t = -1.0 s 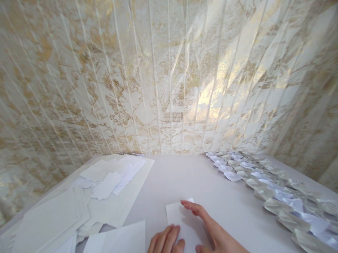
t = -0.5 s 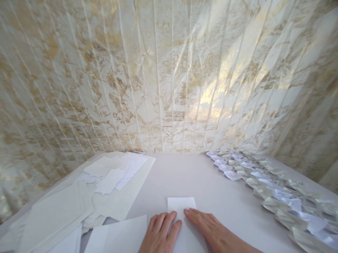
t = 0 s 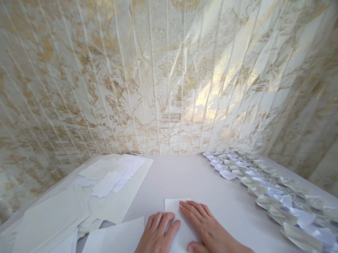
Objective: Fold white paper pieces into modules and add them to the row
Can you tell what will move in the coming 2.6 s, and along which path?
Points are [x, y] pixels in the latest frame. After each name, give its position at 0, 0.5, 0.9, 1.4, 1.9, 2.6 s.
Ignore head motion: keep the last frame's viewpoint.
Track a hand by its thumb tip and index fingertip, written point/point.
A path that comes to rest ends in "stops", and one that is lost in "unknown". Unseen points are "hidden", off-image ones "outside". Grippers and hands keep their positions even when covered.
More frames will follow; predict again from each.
small white folded paper: [180, 225] [180, 221] [179, 213] stops
left hand: [175, 241]/[178, 225] [177, 235]/[175, 216] [174, 240]/[180, 223] [176, 246]/[183, 220] [176, 243]/[183, 220] [177, 241]/[184, 224]
right hand: outside/[179, 210] [190, 225]/[189, 236] [184, 200]/[182, 204] [185, 199]/[182, 203] [185, 198]/[182, 202] [186, 201]/[180, 201]

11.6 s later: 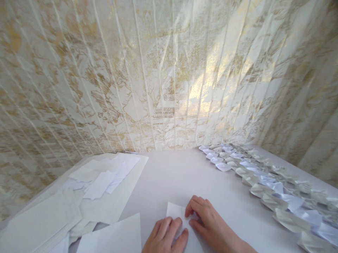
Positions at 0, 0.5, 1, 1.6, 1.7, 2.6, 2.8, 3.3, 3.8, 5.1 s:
small white folded paper: [182, 220] [182, 225] [180, 227] [180, 223] [180, 224] [179, 225] [179, 225] [178, 225] [180, 221] [180, 223]
left hand: [178, 234]/[183, 232] [178, 237]/[179, 235] [171, 231]/[174, 236] [172, 227]/[175, 227] [170, 228]/[175, 222] [174, 221]/[175, 220] [173, 222]/[175, 221] [161, 227]/[171, 218] unknown
right hand: [198, 223]/[188, 221] [192, 230]/[181, 221] [189, 240]/[180, 227] [192, 237]/[183, 242] [191, 246]/[185, 247] [186, 245]/[185, 247] [186, 243]/[183, 245] [181, 242]/[180, 244] [198, 208]/[174, 197] [194, 227]/[179, 222]

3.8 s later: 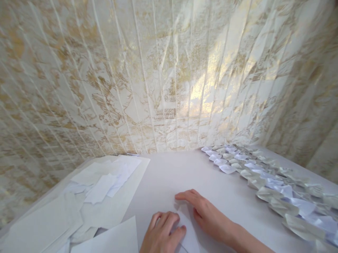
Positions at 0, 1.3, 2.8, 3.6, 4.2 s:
right hand: [202, 213]/[177, 201] [198, 233]/[182, 228] [192, 230]/[184, 236] [192, 227]/[191, 235] [187, 230]/[184, 237]

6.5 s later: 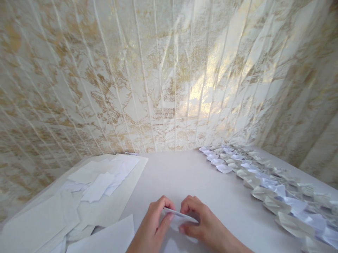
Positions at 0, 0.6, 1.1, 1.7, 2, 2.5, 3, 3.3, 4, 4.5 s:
small white folded paper: [178, 219] [178, 218] [177, 216] [177, 215] [177, 214] [179, 215] [180, 214] [177, 213] [180, 215] [179, 210]
left hand: [172, 212]/[174, 217] [168, 229]/[174, 229] [168, 217]/[168, 223] [164, 216]/[171, 212] [164, 217]/[171, 214] [163, 217]/[173, 214] [174, 219]/[178, 221] [172, 214]/[177, 217] [176, 213]/[173, 200] [172, 206]/[171, 199]
right hand: [183, 227]/[185, 220] [187, 224]/[185, 228] [190, 214]/[185, 217] [187, 213]/[181, 217] [179, 223]/[171, 224] [196, 221]/[194, 229] [194, 220]/[183, 214] [186, 216]/[180, 217] [184, 213]/[169, 203] [183, 211]/[167, 204]

